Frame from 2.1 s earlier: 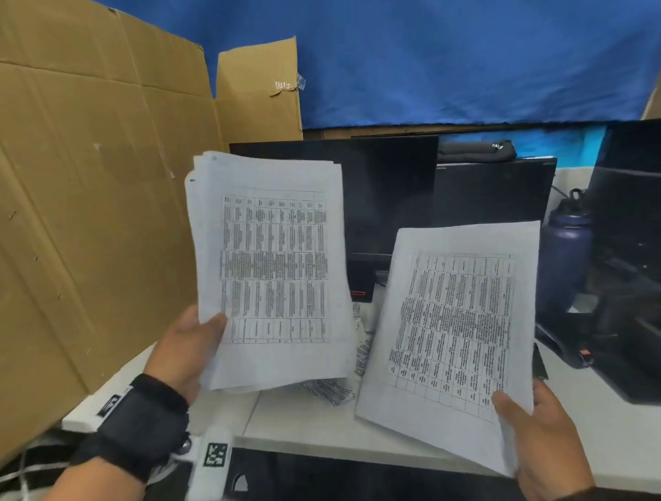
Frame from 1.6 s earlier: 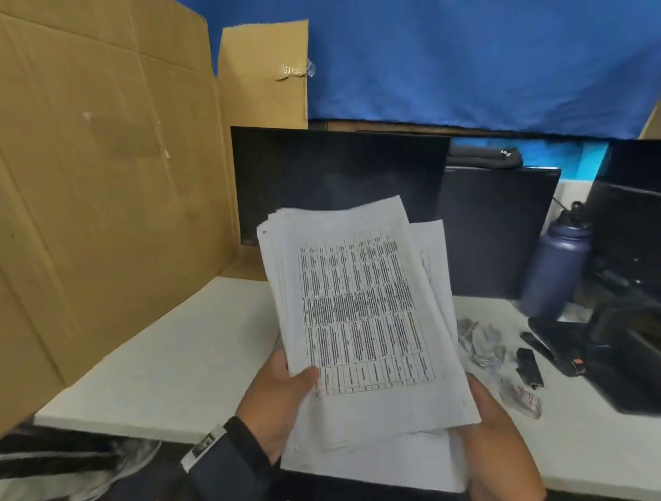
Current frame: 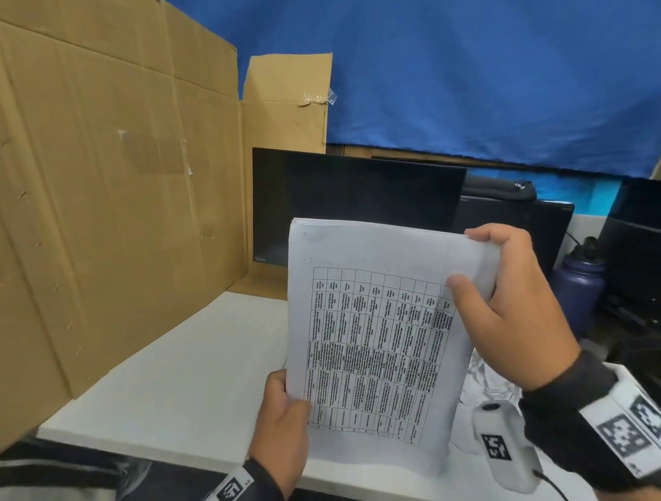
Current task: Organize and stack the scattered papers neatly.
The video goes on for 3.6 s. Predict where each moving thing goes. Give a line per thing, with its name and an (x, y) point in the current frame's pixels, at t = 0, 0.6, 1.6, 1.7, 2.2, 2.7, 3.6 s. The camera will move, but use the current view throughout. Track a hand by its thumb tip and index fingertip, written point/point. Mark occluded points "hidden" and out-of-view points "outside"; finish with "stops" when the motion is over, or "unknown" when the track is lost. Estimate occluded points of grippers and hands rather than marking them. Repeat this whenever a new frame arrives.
left hand: (303, 408)/(313, 377) (301, 424)/(326, 400) (319, 418)/(314, 383) (315, 414)/(308, 372) (301, 315)/(320, 292) (313, 336)/(328, 305) (326, 348)/(333, 333)
right hand: (455, 277)/(472, 236) (424, 403)/(420, 377) (446, 402)/(432, 375) (460, 367)/(454, 335) (489, 278)/(485, 265) (481, 290)/(467, 284) (479, 286)/(473, 278)

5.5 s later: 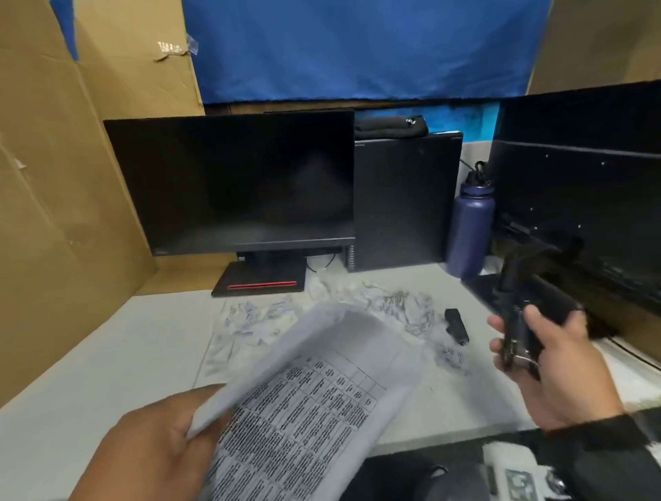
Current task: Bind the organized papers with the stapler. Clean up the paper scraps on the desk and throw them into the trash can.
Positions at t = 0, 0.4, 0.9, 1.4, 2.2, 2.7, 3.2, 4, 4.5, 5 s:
stack of printed papers: (305, 413) (305, 472) (323, 486) (333, 467) (348, 478) (330, 431) (97, 379) (72, 397) stops
black stapler with orange tab: (518, 333) (471, 367) (491, 386) (507, 389) (511, 390) (503, 363) (385, 403) (182, 389) (102, 374) (83, 389)
crumpled printed paper scrap: hidden hidden hidden hidden hidden hidden (249, 399) (249, 399) (249, 399) (267, 403)
crumpled printed paper scrap: (445, 362) (445, 362) (445, 362) (445, 362) (445, 362) (445, 362) (445, 362) (445, 362) (410, 378) (428, 359)
left hand: (231, 432)/(232, 427) (238, 466)/(289, 433) (245, 478)/(299, 444) (253, 444)/(299, 447) (268, 468)/(318, 427) (248, 412)/(258, 443) (64, 356)/(59, 351) (200, 415)/(212, 327) (109, 390)/(94, 395) (259, 408)/(295, 369)
right hand: (534, 306)/(533, 295) (483, 341)/(466, 319) (536, 331)/(482, 339) (555, 335)/(493, 344) (582, 365)/(494, 345) (579, 326)/(507, 318) (408, 365)/(389, 352) (264, 375)/(254, 392) (401, 384)/(423, 393) (425, 357)/(439, 369)

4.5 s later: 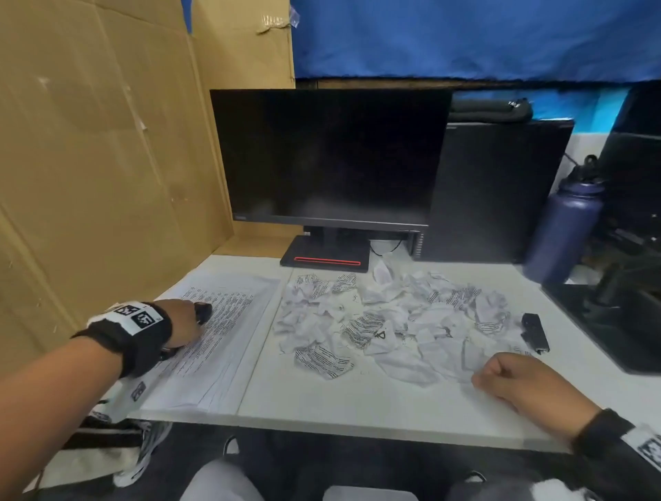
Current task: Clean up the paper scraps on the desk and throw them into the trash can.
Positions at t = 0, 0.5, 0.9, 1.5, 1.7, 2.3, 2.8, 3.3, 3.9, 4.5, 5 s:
black stapler with orange tab: (198, 315) (180, 324) stops
crumpled printed paper scrap: (323, 361) (339, 368) (310, 303) (316, 323) (310, 320) (292, 303) (310, 313) (297, 263) (298, 273) outside hidden
crumpled printed paper scrap: (483, 374) (506, 359) (532, 356) (526, 356) (527, 354) (538, 336) (491, 306) (490, 285) (483, 263) outside hidden
left hand: (199, 330)/(187, 332) (327, 372)/(362, 343) (297, 296)/(313, 300) (312, 331)/(310, 323) (312, 310)/(306, 310) (307, 315)/(289, 301) (310, 308)/(301, 304) (300, 270)/(297, 265) (308, 263)/(301, 268) outside unknown
right hand: (473, 378)/(496, 391) (502, 356)/(517, 371) (510, 367)/(524, 336) (516, 360)/(517, 344) (514, 352)/(513, 353) (532, 341)/(532, 348) (496, 316)/(477, 298) (487, 292)/(484, 291) (469, 274)/(482, 275) outside/(400, 498) unknown

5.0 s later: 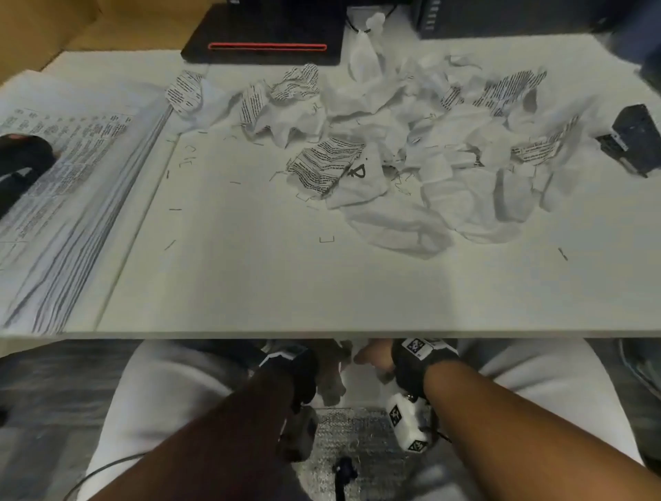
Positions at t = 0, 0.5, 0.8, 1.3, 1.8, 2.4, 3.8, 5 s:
crumpled printed paper scrap: (196, 100) (196, 100) (196, 100) (225, 107) (243, 89) hidden hidden hidden
crumpled white paper scrap: (398, 227) (398, 227) (398, 227) (387, 231) (446, 119) (523, 146) (431, 121) (412, 353)
crumpled printed scrap with pen mark: (334, 170) (334, 170) (334, 170) (334, 170) (334, 170) (334, 170) outside (352, 369)

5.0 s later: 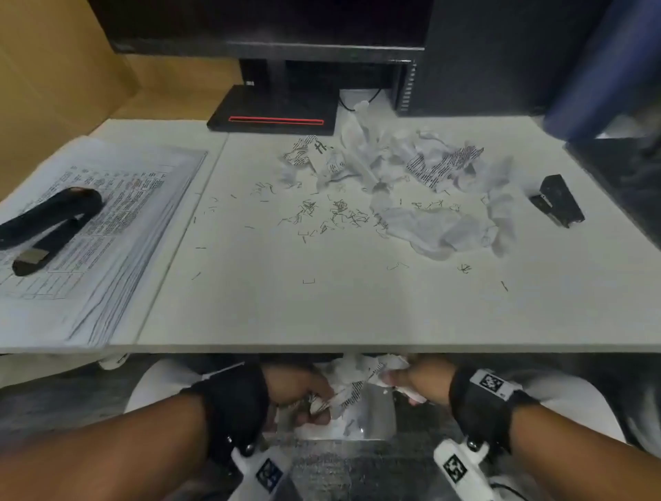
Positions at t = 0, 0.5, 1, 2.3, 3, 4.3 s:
crumpled scrap with handwritten letter: (312, 161) (312, 161) (312, 161) (335, 176) (298, 125) (245, 129)
crumpled printed paper scrap: (444, 165) (444, 165) (444, 165) (428, 178) (393, 137) (401, 83)

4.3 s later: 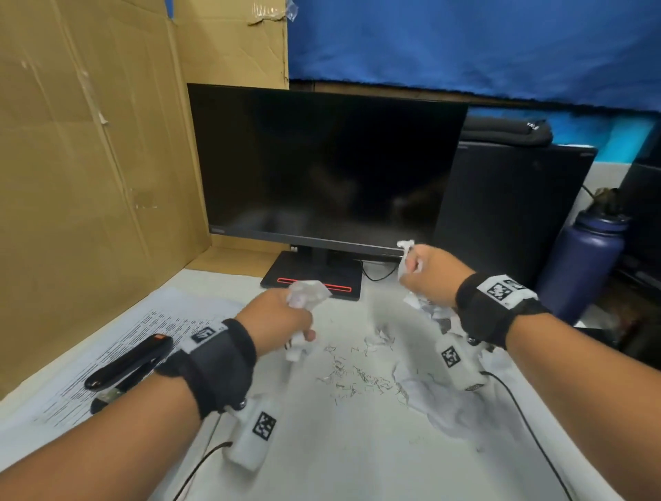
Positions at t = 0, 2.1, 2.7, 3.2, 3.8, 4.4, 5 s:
small crumpled paper scrap: hidden (325, 362) (321, 345) hidden hidden hidden hidden
crumpled white paper scrap: (489, 358) (489, 358) (477, 351) (472, 317) (511, 409) (509, 364) (517, 401)
crumpled white paper scrap: (444, 403) (444, 403) (444, 403) (444, 403) (444, 403) (434, 400) (439, 390)
left hand: (309, 320)/(312, 312) outside (307, 348)/(325, 342) (367, 314)/(372, 315) (388, 347)/(377, 343) (417, 368)/(421, 361) (417, 372)/(410, 373)
right hand: (409, 276)/(399, 270) outside (487, 360)/(466, 338) (469, 321)/(486, 323) (505, 420)/(506, 413) (514, 363)/(516, 360) (494, 409)/(520, 410)

